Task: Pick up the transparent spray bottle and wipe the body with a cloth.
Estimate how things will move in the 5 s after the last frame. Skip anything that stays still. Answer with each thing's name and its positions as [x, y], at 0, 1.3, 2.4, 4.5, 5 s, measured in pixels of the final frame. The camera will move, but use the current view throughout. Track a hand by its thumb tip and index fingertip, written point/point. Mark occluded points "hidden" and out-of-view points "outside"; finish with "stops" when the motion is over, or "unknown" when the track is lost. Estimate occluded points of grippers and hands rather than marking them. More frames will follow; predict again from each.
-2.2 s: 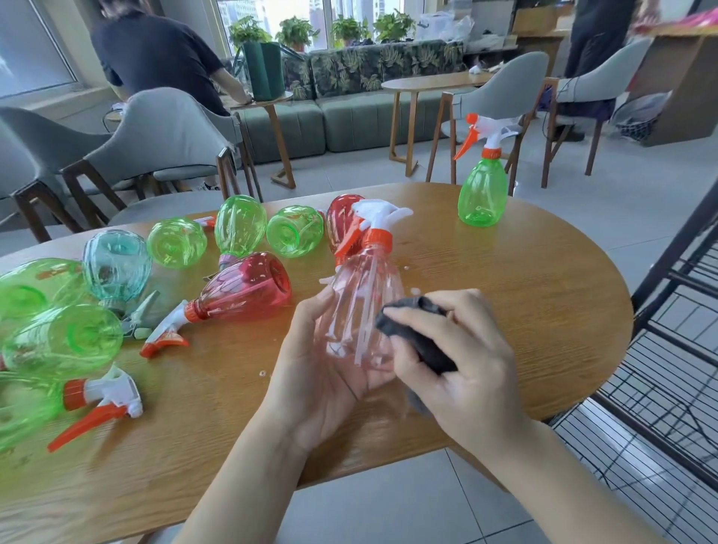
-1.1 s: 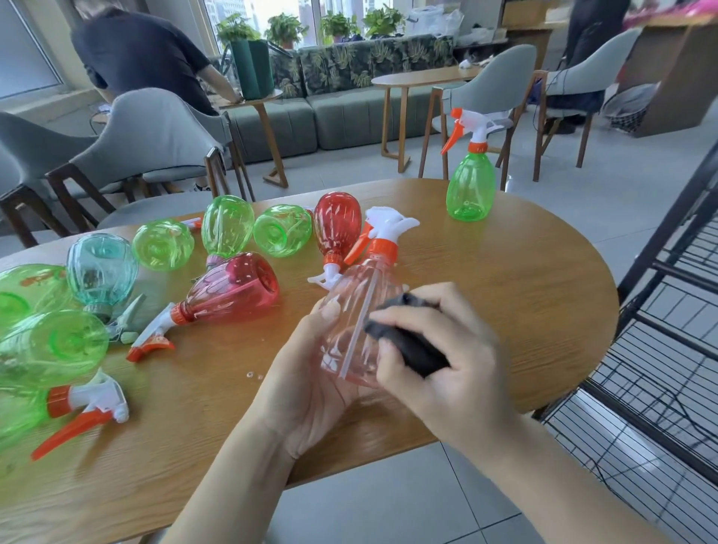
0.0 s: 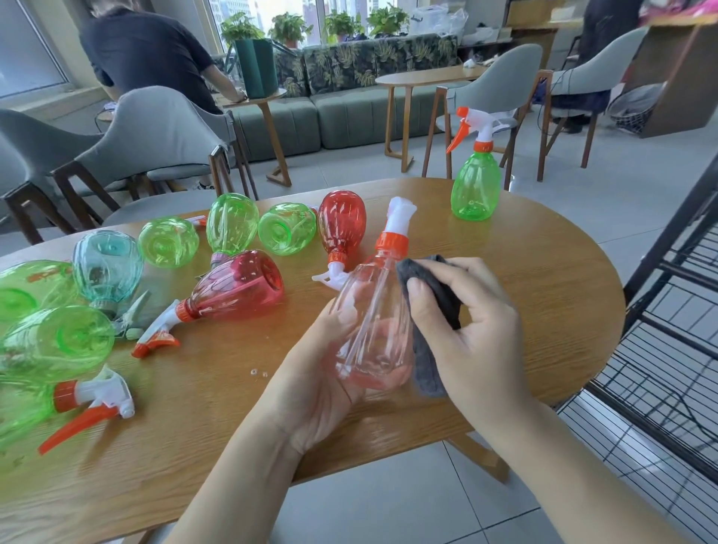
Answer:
transparent pinkish spray bottle: [377, 311] [357, 296] [366, 302] [355, 292] [360, 291]
dark gray cloth: [432, 316] [408, 335] [426, 321] hidden hidden
left hand: [369, 306]/[389, 282] [342, 291]/[388, 286] [352, 295]/[393, 289] [339, 289]/[376, 290] [336, 284]/[348, 275]
right hand: [417, 284]/[409, 263] [388, 307]/[378, 284] [411, 292]/[403, 268] unknown

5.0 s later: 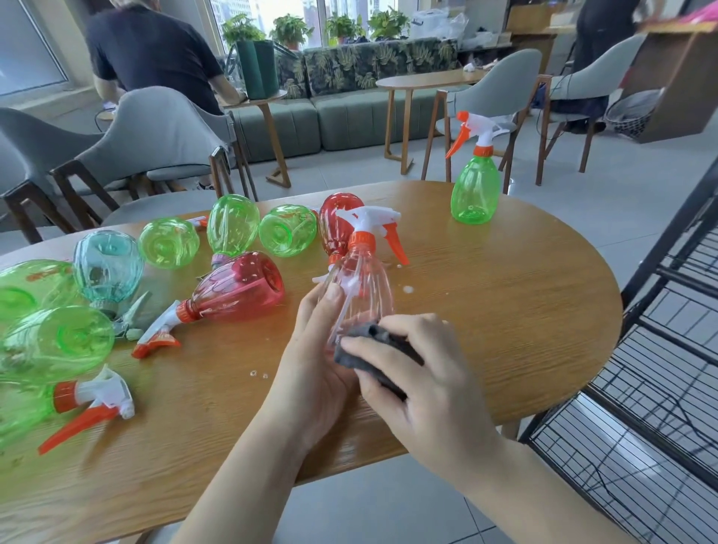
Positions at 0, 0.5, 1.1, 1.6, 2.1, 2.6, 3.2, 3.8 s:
transparent pinkish spray bottle: [361, 294] [384, 308] [376, 303] [363, 295] [347, 289] [373, 303] [372, 303] [360, 299]
dark gray cloth: hidden [431, 315] [422, 332] [409, 358] [386, 355] [421, 319] [417, 325] [408, 354]
left hand: [337, 287]/[349, 278] [358, 307]/[379, 284] [379, 313]/[374, 285] [354, 295]/[358, 285] [319, 290]/[366, 294] [355, 300]/[384, 286] [358, 304]/[380, 285] [358, 297]/[367, 287]

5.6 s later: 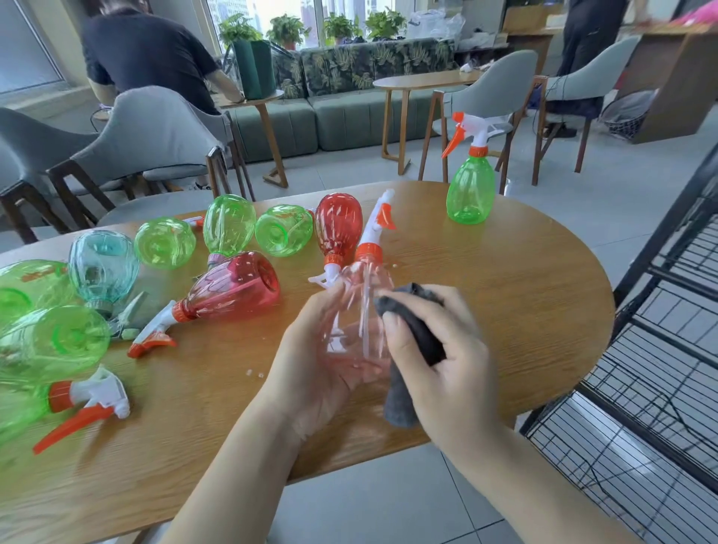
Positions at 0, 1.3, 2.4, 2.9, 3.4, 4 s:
transparent pinkish spray bottle: [361, 301] [376, 283] [379, 288] [384, 294] [400, 305] [392, 301]
dark gray cloth: [409, 345] [453, 327] [451, 320] [459, 274] [427, 258] [438, 272]
left hand: [349, 287]/[382, 295] [359, 245]/[390, 248] [377, 249]/[401, 258] [422, 331]/[382, 268] [431, 355]/[400, 272] [424, 353]/[393, 275]
right hand: [394, 315]/[385, 295] [456, 288]/[460, 272] [445, 285]/[448, 270] [466, 231]/[465, 208] [415, 245]/[414, 226] [433, 245]/[435, 231]

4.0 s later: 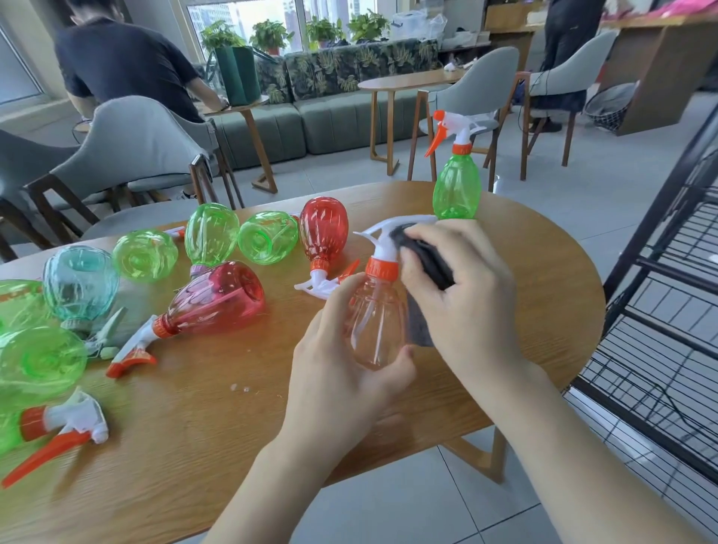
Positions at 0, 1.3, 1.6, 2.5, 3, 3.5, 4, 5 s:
transparent pinkish spray bottle: [377, 306] [368, 309] [370, 310] [408, 324] [377, 305] [389, 315] [401, 319] [396, 325]
dark gray cloth: [422, 275] [433, 296] [440, 296] [485, 291] [447, 319] [433, 343] [440, 326] [396, 293]
left hand: [412, 359]/[376, 280] [402, 365]/[376, 287] [402, 365]/[372, 286] [403, 381]/[398, 287] [403, 350]/[371, 267] [414, 424]/[383, 297] [447, 378]/[390, 285] [427, 353]/[392, 301]
right hand: [416, 247]/[417, 233] [431, 246]/[419, 235] [436, 246]/[424, 227] [466, 235]/[446, 235] [450, 261]/[431, 275] [390, 263]/[398, 290] [389, 284]/[395, 296] [377, 277]/[373, 271]

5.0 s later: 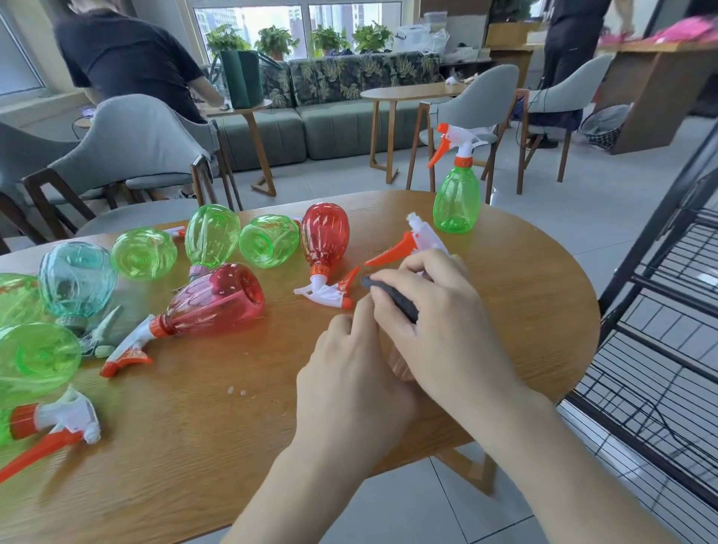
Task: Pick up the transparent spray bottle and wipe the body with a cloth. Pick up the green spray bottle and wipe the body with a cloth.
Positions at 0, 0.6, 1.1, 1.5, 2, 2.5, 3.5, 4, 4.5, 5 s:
transparent pinkish spray bottle: [397, 333] [399, 315] [408, 320] [396, 320] [395, 316] [389, 308] [498, 207] [494, 212] stops
dark gray cloth: [398, 301] [459, 302] [440, 253] [426, 263] [450, 284] [463, 313] [544, 301] [530, 311] [355, 381] [126, 456]
left hand: [427, 361]/[393, 309] [427, 359]/[379, 284] [431, 363]/[396, 290] [427, 360]/[384, 294] [426, 358]/[378, 291] [426, 351]/[371, 287] [525, 230]/[471, 209] [497, 247]/[452, 235] [309, 347]/[321, 332] [2, 443]/[39, 403]
right hand: [380, 285]/[376, 278] [438, 264]/[437, 251] [427, 244]/[429, 228] [418, 256]/[416, 237] [432, 266]/[428, 251] [461, 273]/[462, 262] [550, 255]/[548, 252] [518, 263]/[528, 258] [319, 342]/[322, 329] [53, 429]/[74, 417]

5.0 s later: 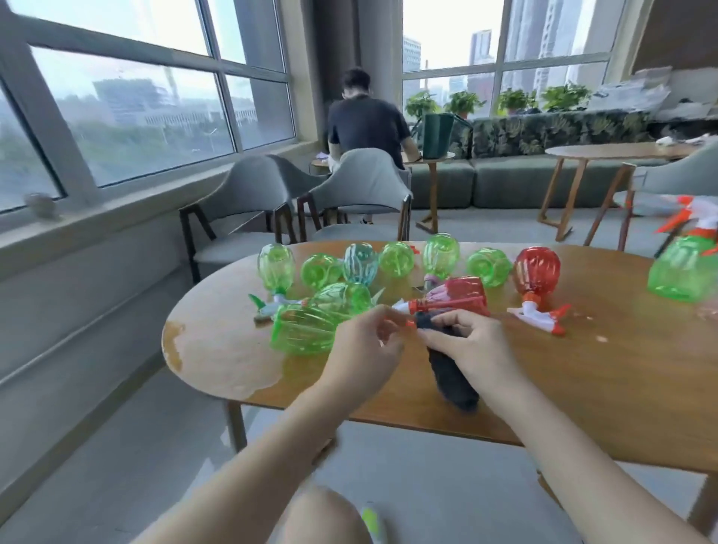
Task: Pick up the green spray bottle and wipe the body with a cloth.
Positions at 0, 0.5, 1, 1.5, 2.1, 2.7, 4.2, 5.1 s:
dark gray cloth: [448, 361] [409, 377] [492, 391] [628, 332] [620, 319] [599, 347] [587, 354] [570, 365]
green spray bottle with orange trigger: [314, 332] [327, 332] [369, 329] [530, 325] [550, 346] [544, 339] [545, 328] [544, 331]
left hand: [391, 333]/[406, 319] [306, 365]/[322, 301] [367, 372]/[360, 309] [550, 316]/[551, 313] [556, 314]/[562, 315] [555, 311]/[570, 325] [547, 307]/[594, 327] [553, 312]/[594, 343]
right hand: [414, 334]/[426, 331] [372, 343]/[382, 342] [460, 348]/[468, 352] [604, 319]/[592, 299] [603, 317]/[590, 301] [590, 344]/[577, 326] [581, 347]/[568, 331] [562, 359]/[552, 342]

